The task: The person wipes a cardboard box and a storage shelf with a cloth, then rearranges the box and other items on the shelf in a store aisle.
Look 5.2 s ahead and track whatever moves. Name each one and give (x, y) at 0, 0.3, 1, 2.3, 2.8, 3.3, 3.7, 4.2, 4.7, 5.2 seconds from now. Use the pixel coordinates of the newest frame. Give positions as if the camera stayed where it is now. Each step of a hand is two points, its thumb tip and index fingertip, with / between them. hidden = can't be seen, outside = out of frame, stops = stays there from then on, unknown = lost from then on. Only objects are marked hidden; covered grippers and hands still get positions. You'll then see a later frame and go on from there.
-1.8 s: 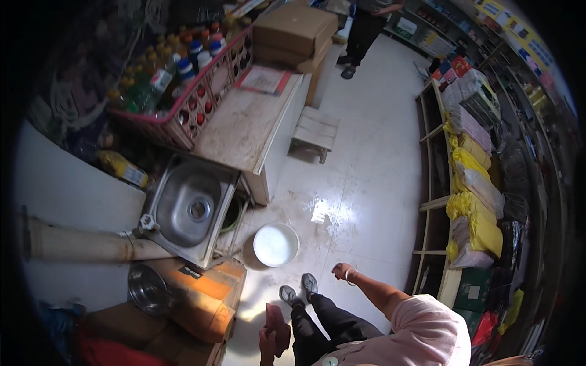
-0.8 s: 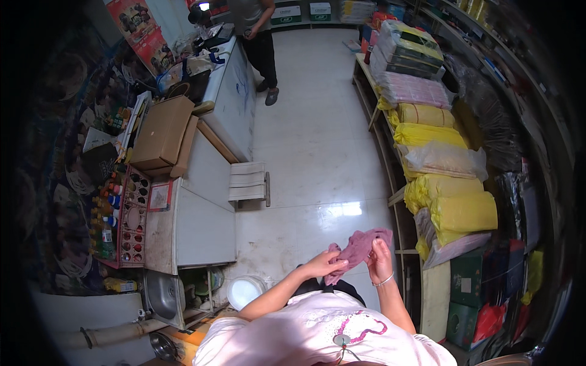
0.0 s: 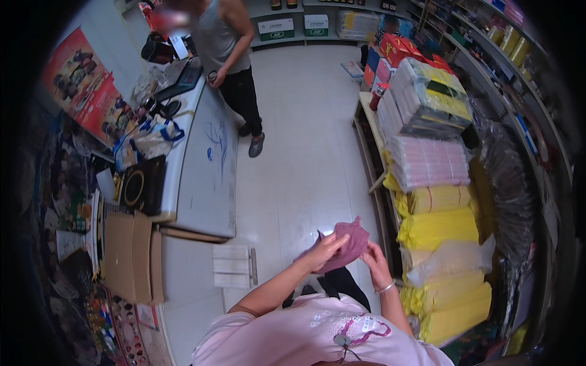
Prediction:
mauve cleaning cloth: (346, 243) (352, 164) (325, 52) (321, 6) outside outside (363, 5) (387, 5) (414, 11) (429, 18)
left hand: (347, 236)/(354, 234) (355, 168)/(354, 163) (333, 56)/(331, 56) (311, 3)/(312, 3) outside outside/(349, 2) (366, 5)/(368, 6) (387, 6)/(390, 7) (413, 12)/(416, 13) (430, 19)/(430, 20)
right hand: (360, 254)/(364, 241) (361, 175)/(360, 176) (341, 52)/(342, 52) (328, 9)/(330, 8) outside (346, 44)/(345, 44) (359, 35)/(358, 36) (395, 22)/(395, 24) (371, 33)/(370, 32) (422, 40)/(421, 41)

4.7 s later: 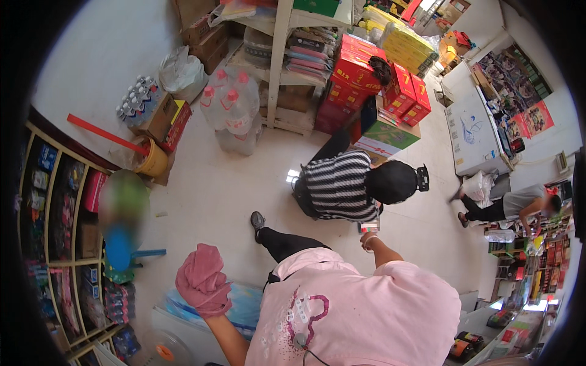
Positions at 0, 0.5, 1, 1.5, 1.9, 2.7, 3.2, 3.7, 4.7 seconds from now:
mauve cleaning cloth: (204, 280) (144, 216) (117, 170) (127, 107) (128, 91) (171, 33) (194, 25) (214, 6) outside
left hand: (216, 270)/(203, 261) (153, 201)/(152, 199) (126, 162)/(123, 161) (132, 99)/(135, 99) (137, 90)/(138, 84) (180, 31)/(181, 32) (203, 22)/(201, 22) (223, 5)/(222, 4) outside
right hand: (362, 245)/(362, 248) (251, 166)/(252, 170) (250, 189)/(253, 191) (232, 150)/(230, 155) (211, 89)/(208, 101) (213, 77)/(207, 87) (215, 63)/(216, 67) (219, 2)/(217, 6) outside

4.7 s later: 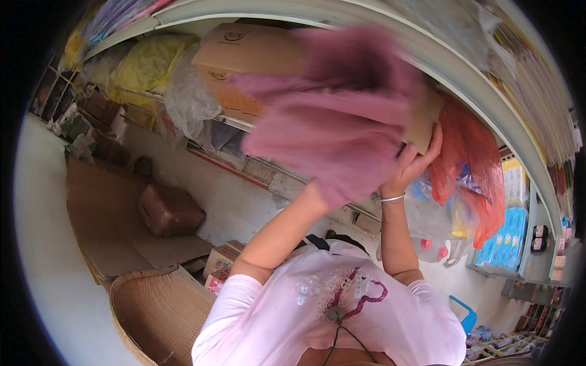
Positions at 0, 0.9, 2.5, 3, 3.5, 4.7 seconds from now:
mauve cleaning cloth: (330, 114) (233, 75) (202, 136) (265, 169) (289, 201) hidden
large printed cardboard box: (293, 78) (339, 103) (319, 100) (312, 109) (301, 114) (217, 121)
left hand: (335, 171)/(334, 162) (241, 69)/(233, 53) (232, 108)/(223, 97) (266, 143)/(268, 147) (289, 166)/(291, 165) (184, 161)/(188, 155)
right hand: (413, 141)/(438, 127) (427, 125)/(434, 114) (407, 128)/(432, 112) (378, 149)/(400, 125) (427, 95)/(417, 89) (234, 218)/(235, 193)

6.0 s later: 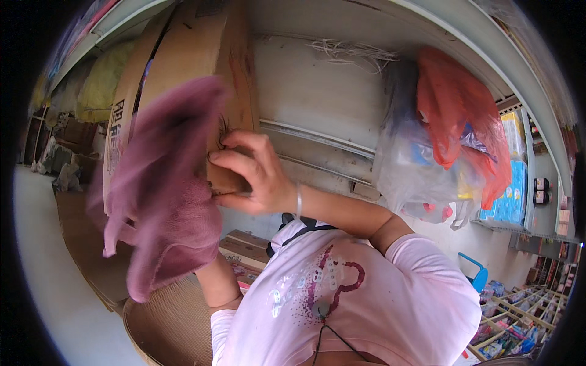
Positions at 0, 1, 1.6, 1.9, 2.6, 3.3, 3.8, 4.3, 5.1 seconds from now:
mauve cleaning cloth: (169, 188) (217, 113) (348, 88) (318, 99) (349, 60) (380, 108) (325, 75) (284, 70) (284, 70)
large printed cardboard box: (183, 101) (174, 99) (182, 100) (179, 97) (170, 108) (169, 125) (176, 117) (179, 112) (183, 104)
bundle of white strings: (353, 53) (353, 53) (353, 53) (353, 53) (353, 53) (353, 53) (353, 53) (359, 126) (416, 49)
left hand: (162, 218)/(135, 176) (160, 254)/(144, 222) (156, 205)/(135, 174) (158, 215)/(139, 183) (159, 215)/(142, 182) (159, 201)/(141, 168) (158, 201)/(142, 167) unknown
right hand: (218, 209)/(212, 161) (263, 24)/(249, 15) (342, 109)/(349, 86) (293, 137)/(289, 108) (340, 65)/(348, 60) (405, 79)/(406, 77) (376, 0)/outside (359, 163)/(336, 130) (429, 46)/(428, 30)

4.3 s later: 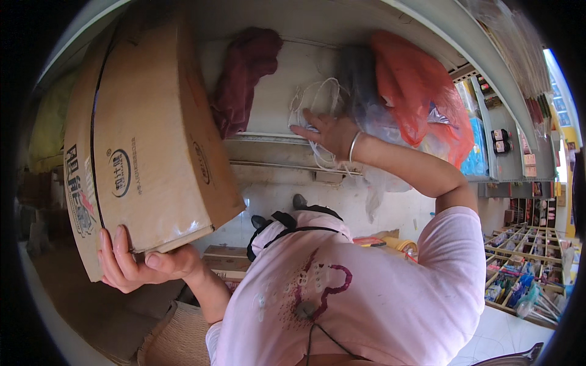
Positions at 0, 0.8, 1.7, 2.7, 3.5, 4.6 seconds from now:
mauve cleaning cloth: (244, 78) (244, 78) (244, 78) (229, 84) (239, 76) (220, 32)
large printed cardboard box: (146, 146) (149, 135) (132, 151) (138, 141) (150, 130) (120, 143)
bundle of white strings: (320, 119) (366, 33) (383, 43) (375, 33) stops
right hand: (326, 155)/(297, 127) (379, 29)/(378, 14) (399, 43)/(402, 37) (223, 65)/(219, 53) (257, 53)/(250, 46) (235, 13)/(229, 6)

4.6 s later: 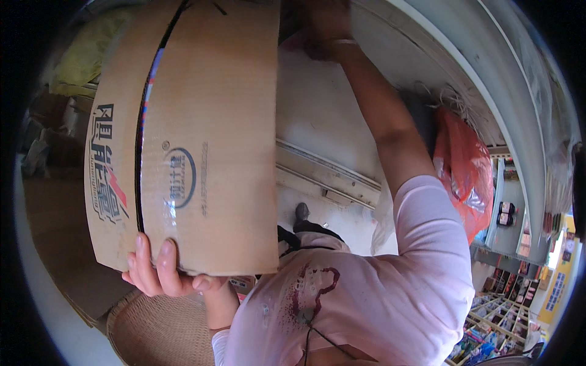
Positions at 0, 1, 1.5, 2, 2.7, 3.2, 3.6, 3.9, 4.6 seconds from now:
mauve cleaning cloth: (298, 32) (353, 63) (319, 72) (406, 198) (310, 71) (366, 108) (329, 74) (317, 66) (352, 151)
large printed cardboard box: (188, 142) (183, 142) (184, 140) (189, 157) (188, 131) (194, 136) (191, 130) (193, 133) (199, 162)
left hand: (203, 286)/(165, 243) (199, 284)/(164, 243) (193, 279)/(159, 238) (193, 272)/(160, 228) (197, 279)/(164, 236) (192, 272)/(160, 230) (196, 280)/(160, 236) (195, 282)/(159, 237) (192, 269)/(156, 227)
right hand: (315, 16)/(311, 6) (320, 56)/(324, 45) (283, 79)/(276, 67) (414, 159)/(400, 147) (269, 46)/(270, 30) (373, 74)/(380, 72) (303, 59)/(299, 48) (279, 55)/(275, 48) (345, 134)/(337, 114)

